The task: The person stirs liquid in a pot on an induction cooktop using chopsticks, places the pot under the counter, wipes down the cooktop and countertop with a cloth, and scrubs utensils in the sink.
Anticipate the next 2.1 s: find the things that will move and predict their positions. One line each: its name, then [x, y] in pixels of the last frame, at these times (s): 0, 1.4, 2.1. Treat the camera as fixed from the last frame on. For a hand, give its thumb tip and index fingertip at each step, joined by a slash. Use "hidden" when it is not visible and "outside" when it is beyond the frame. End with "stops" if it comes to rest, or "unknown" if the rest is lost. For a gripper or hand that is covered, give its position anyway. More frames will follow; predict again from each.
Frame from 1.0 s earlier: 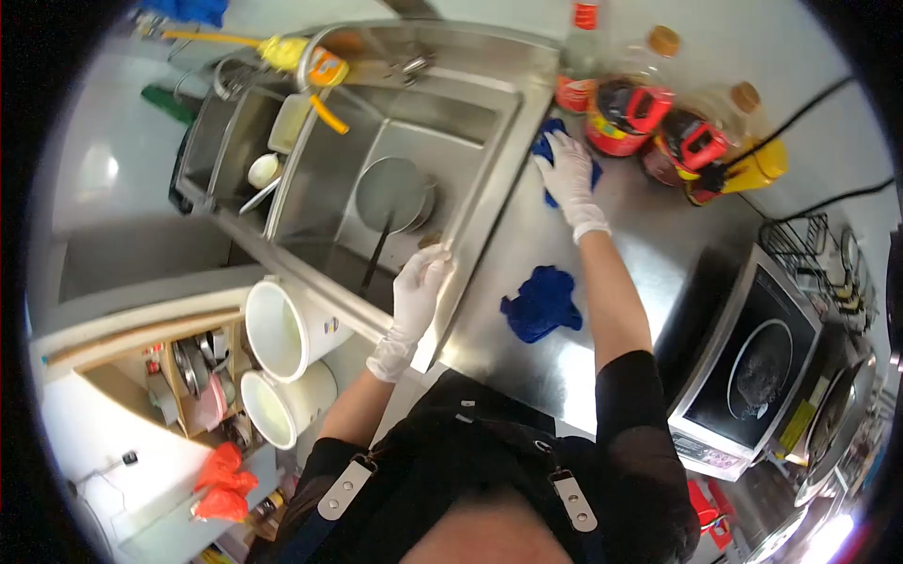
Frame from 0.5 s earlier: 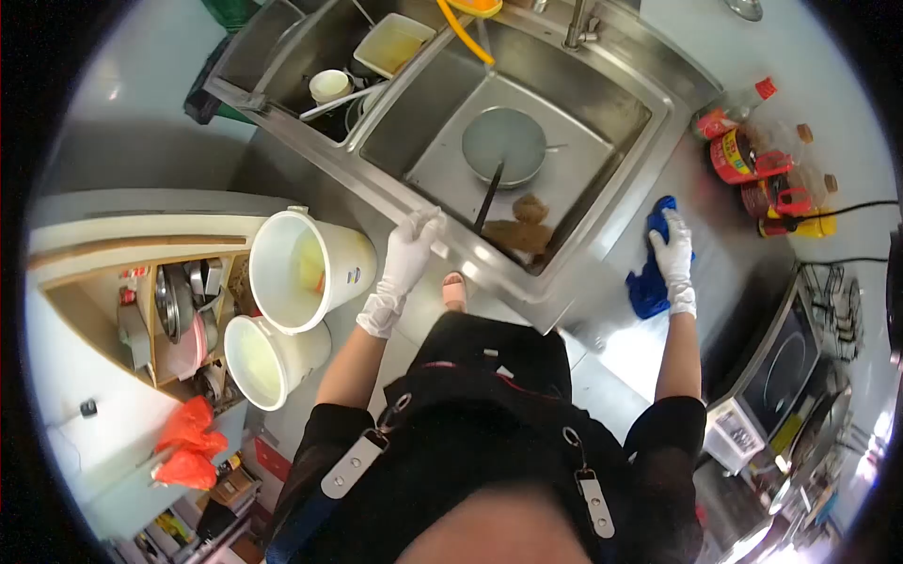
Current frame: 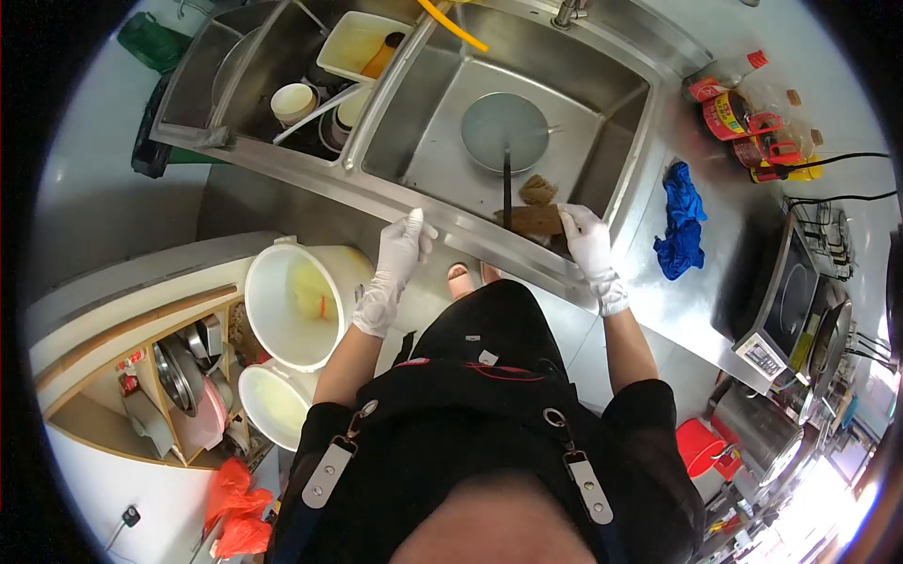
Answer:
brown dishrag: [533, 220] [477, 144] [514, 125]
black chopsticks: [506, 188] [465, 155] [484, 133]
left hand: [423, 216]/[432, 234] [466, 155]/[469, 163] [461, 158]/[457, 164]
right hand: [566, 214]/[563, 207] [481, 131]/[487, 140] [522, 128]/[519, 122]

